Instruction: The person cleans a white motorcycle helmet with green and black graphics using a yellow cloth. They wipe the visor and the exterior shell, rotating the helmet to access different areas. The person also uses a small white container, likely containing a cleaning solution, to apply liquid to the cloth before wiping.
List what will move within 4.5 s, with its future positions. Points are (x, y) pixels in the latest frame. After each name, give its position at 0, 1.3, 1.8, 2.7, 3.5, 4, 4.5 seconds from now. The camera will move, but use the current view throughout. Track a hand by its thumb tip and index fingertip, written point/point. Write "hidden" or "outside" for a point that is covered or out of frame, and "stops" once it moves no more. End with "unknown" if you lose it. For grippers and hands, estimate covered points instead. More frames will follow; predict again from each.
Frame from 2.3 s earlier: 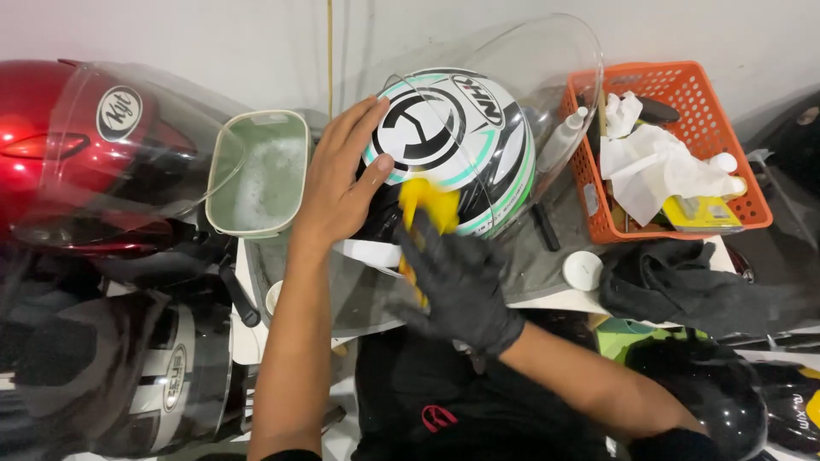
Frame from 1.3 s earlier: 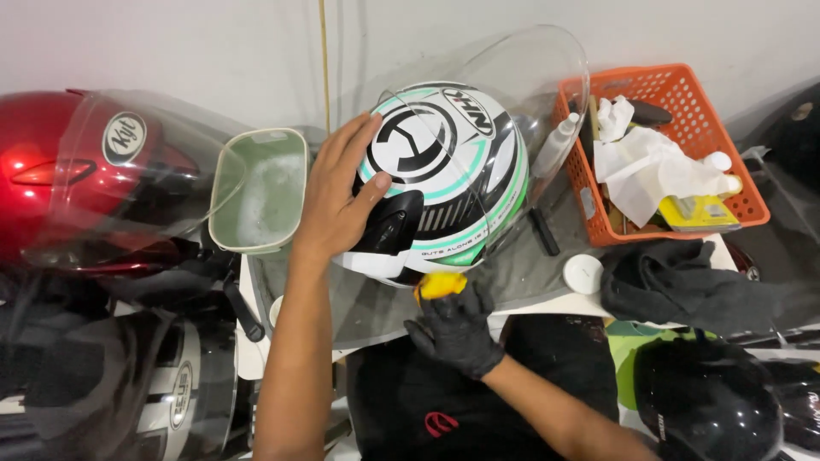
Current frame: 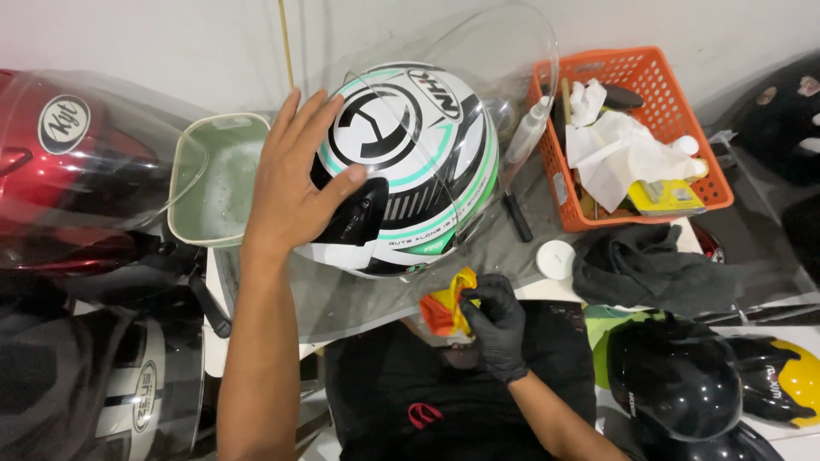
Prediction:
white helmet with green and black graphics: (402, 169) (346, 202) (340, 206) (343, 228) (335, 249) (356, 258) (366, 237)
yellow and orange cloth: (450, 306) (465, 251) (451, 245) (458, 247) (461, 241) (479, 239) (485, 237)
left hand: (372, 174)/(340, 100) (243, 189)/(245, 185) (240, 193)/(229, 177) (258, 155)/(224, 174) (258, 217)/(205, 238) (297, 263)/(205, 159) (314, 225)/(231, 137)
right hand: (461, 303)/(469, 294) (457, 191)/(462, 174) (458, 207)/(465, 178) (482, 203)/(461, 189) (480, 207)/(457, 188) (486, 199)/(469, 193) (496, 182)/(476, 180)

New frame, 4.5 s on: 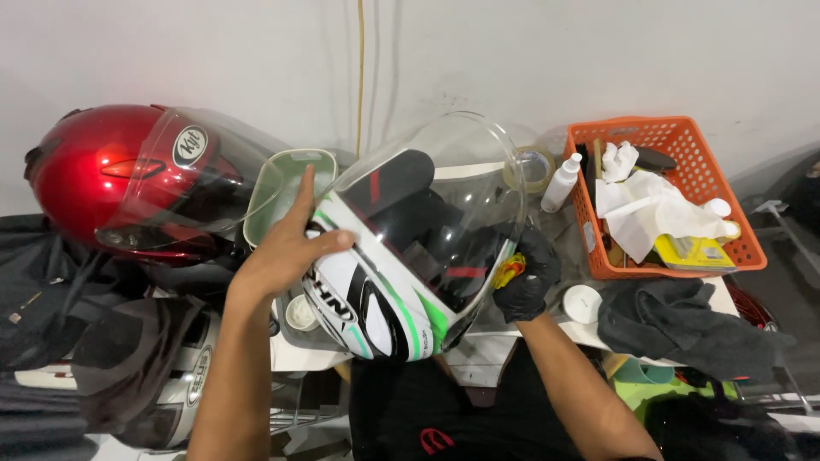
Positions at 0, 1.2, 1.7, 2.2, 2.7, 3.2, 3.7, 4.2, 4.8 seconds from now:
white helmet with green and black graphics: (402, 255) (385, 251) (374, 246) (374, 244) (389, 249) (417, 249) (438, 254) (446, 230) (428, 183)
yellow and orange cloth: (509, 270) (507, 296) (486, 275) (485, 274) (514, 319) (526, 329) (528, 309) (531, 284) (511, 275)
left hand: (363, 233)/(309, 163) (312, 217)/(315, 164) (304, 203)/(298, 160) (316, 195)/(298, 151) (270, 237)/(297, 180) (295, 237)/(318, 191) (314, 219)/(350, 160) (349, 275)/(384, 256) (337, 185)/(354, 152)
right hand: (522, 222)/(505, 218) (477, 257)/(479, 228) (460, 259)/(462, 218) (470, 255)/(470, 219) (498, 282)/(522, 228) (496, 339)/(519, 281) (536, 295)/(557, 244) (525, 264)/(537, 233) (493, 276)/(505, 216)

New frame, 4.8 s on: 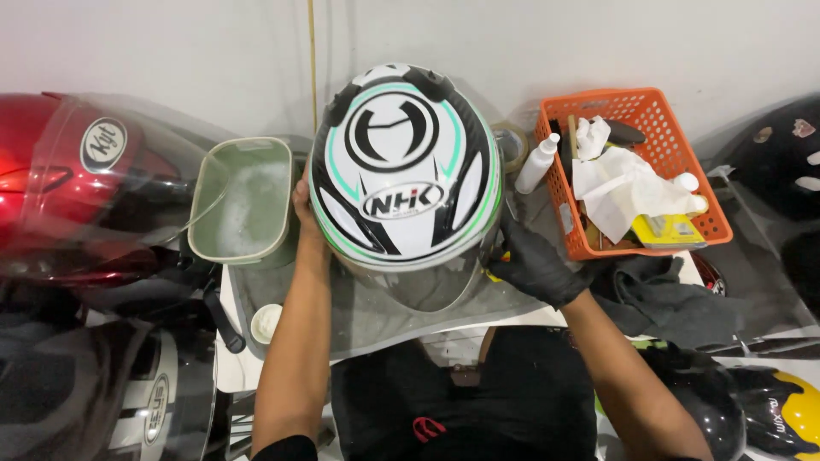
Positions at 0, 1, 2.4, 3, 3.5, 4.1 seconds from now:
yellow and orange cloth: (497, 266) (546, 349) (513, 339) (539, 338) (499, 309) (479, 317)
small white open container: (266, 324) (269, 328) (453, 372) (442, 319) (438, 316) (450, 321)
left hand: (300, 181)/(316, 141) (300, 330)/(235, 312) (473, 404)/(458, 342) (459, 325)/(434, 277) (458, 307)/(431, 265) (481, 321)/(460, 278)
right hand: (478, 269)/(487, 204) (551, 347)/(555, 287) (509, 317)/(506, 310) (544, 319)/(548, 288) (493, 312)/(495, 291) (474, 313)/(472, 289)

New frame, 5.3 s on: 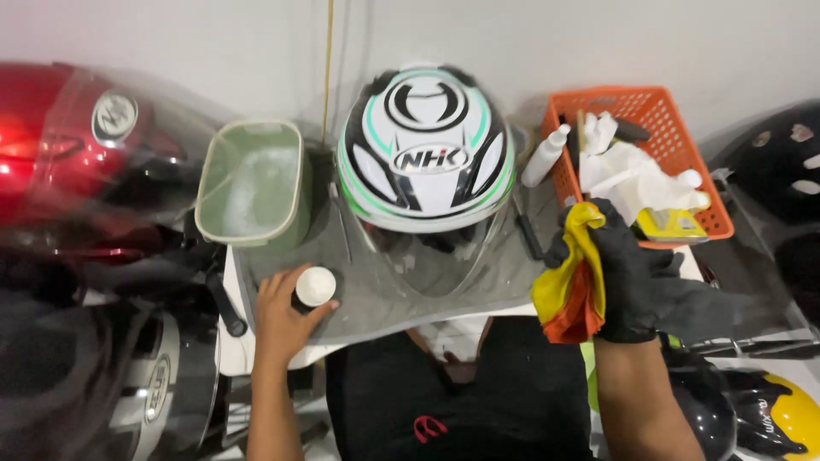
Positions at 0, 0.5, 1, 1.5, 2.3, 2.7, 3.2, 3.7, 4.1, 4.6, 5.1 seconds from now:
yellow and orange cloth: (571, 279) (580, 266) (578, 270) (568, 257) (543, 239) (542, 217) (506, 169) (507, 167) (501, 167) (499, 165) (487, 185)
left hand: (335, 304)/(306, 265) (359, 267)/(336, 244) (430, 214)/(388, 141) (436, 213)/(386, 137) (365, 251)/(339, 189) (332, 225)/(339, 189) (329, 193)/(342, 165) (328, 193)/(345, 165) (325, 190)/(356, 167) (324, 193)/(350, 166) (328, 191)/(345, 162)
right hand: (579, 215)/(569, 199) (595, 212)/(586, 192) (600, 215)/(595, 201) (590, 201)/(588, 195) (569, 197)/(572, 187) (548, 174)/(559, 163) (501, 166)/(506, 151) (508, 157)/(513, 150) (505, 169)/(498, 154) (497, 174)/(494, 165) (490, 194)/(485, 185)

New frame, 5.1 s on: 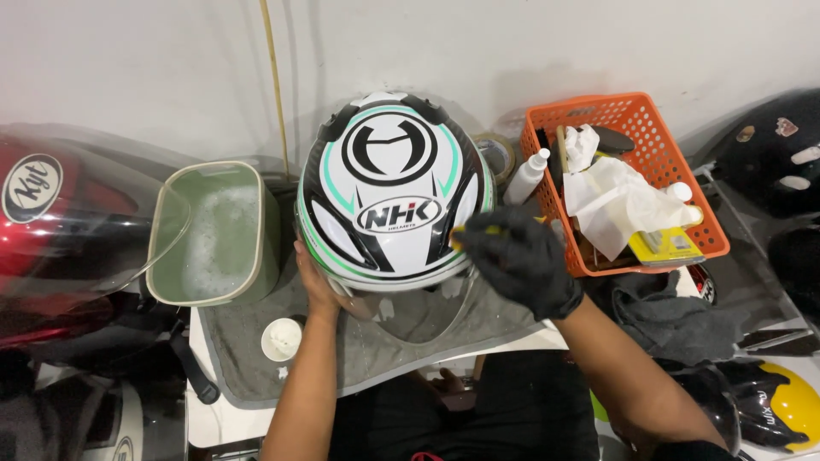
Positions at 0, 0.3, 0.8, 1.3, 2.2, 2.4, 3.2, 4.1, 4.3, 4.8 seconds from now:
yellow and orange cloth: (464, 236) (461, 236) (460, 250) (472, 232) (488, 217) (464, 228) (446, 200) (442, 257) (485, 271) (459, 255)
right hand: (468, 244)/(462, 236) (468, 246)/(462, 240) (471, 265)/(461, 248) (480, 234)/(473, 223) (482, 209)/(481, 197) (462, 238)/(461, 228) (454, 197)/(449, 188) (433, 272)/(420, 265) (364, 276)/(356, 261) (350, 284)/(348, 284)

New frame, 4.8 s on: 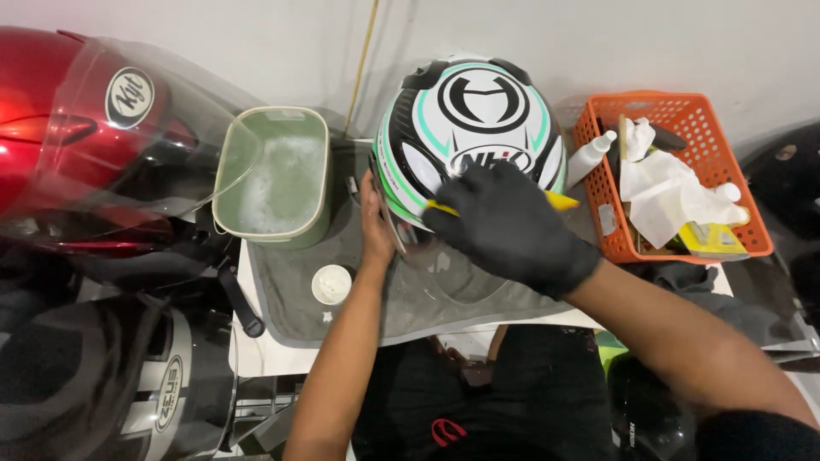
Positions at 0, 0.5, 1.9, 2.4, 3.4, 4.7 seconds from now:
yellow and orange cloth: (553, 201) (467, 216) (461, 178) (452, 208) (422, 206) (561, 210)
left hand: (370, 194)/(374, 167) (375, 191)/(376, 160) (380, 219)/(373, 158) (385, 218)/(373, 163) (388, 216)/(377, 160) (378, 212)/(380, 161)
right hand: (437, 220)/(436, 220) (469, 228)/(454, 220) (400, 137)/(408, 132) (457, 227)/(466, 218) (425, 202)/(427, 190) (558, 214)/(553, 209)

